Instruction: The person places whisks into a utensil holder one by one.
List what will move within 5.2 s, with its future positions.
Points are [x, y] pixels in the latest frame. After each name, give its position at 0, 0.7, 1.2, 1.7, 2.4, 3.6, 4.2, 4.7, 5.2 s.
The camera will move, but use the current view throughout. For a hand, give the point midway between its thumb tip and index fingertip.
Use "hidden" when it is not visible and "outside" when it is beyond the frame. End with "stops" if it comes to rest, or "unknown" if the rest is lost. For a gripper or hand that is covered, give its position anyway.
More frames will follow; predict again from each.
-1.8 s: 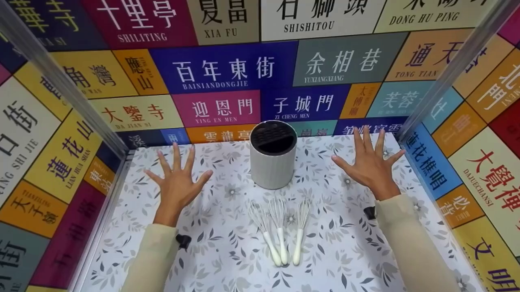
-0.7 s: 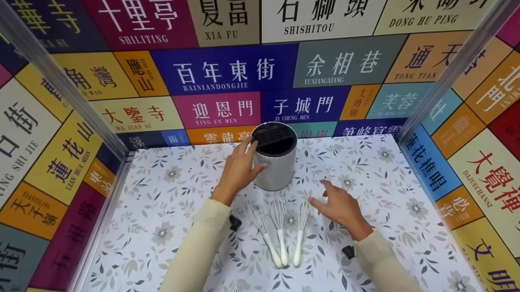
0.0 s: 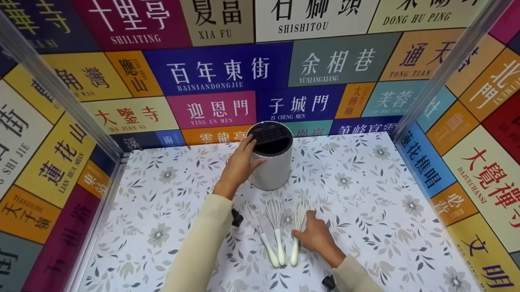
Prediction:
small white whisk: [297, 231] [302, 219] [306, 184] [304, 139] [294, 112] [287, 135] [286, 136] [276, 142] [276, 142]
right hand: [306, 216] [308, 208] [313, 173] [310, 132] [299, 107] [295, 124] [296, 126] [297, 146] [288, 201]

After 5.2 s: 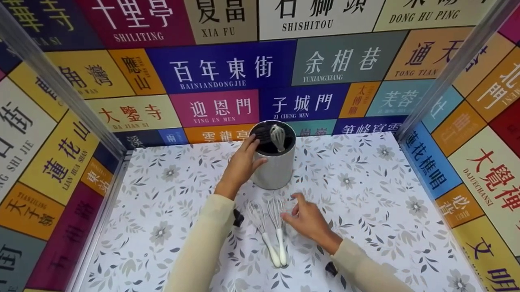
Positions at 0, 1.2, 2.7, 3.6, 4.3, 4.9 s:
white balloon whisk: [279, 230] [281, 230] [291, 170] [294, 117] [290, 119] [290, 126]
right hand: [291, 201] [286, 227] [295, 171] [296, 120] [295, 117] [296, 126]

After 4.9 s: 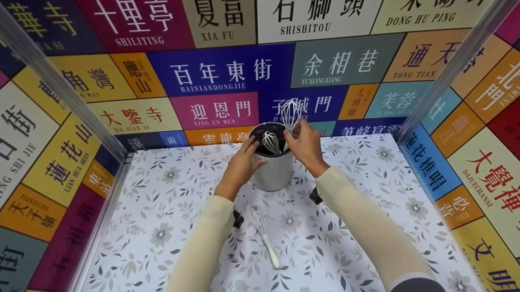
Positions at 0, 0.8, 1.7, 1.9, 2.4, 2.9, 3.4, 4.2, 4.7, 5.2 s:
white balloon whisk: [264, 235] [264, 235] [264, 235] [264, 235] [264, 235] [264, 235] [265, 234] [267, 230] [274, 194] [270, 150]
right hand: [294, 128] [294, 124] [295, 126] [297, 130] [300, 140] [275, 205] [267, 224] [272, 219] [279, 188] [277, 143]

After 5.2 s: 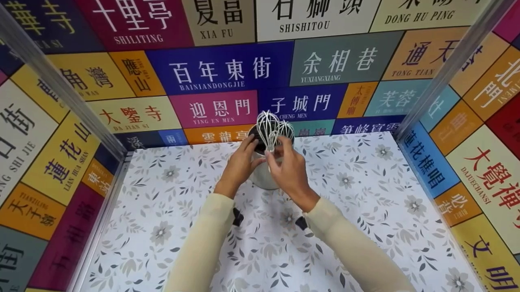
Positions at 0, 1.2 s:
white balloon whisk: [270, 148] [262, 136]
right hand: [276, 141] [269, 129]

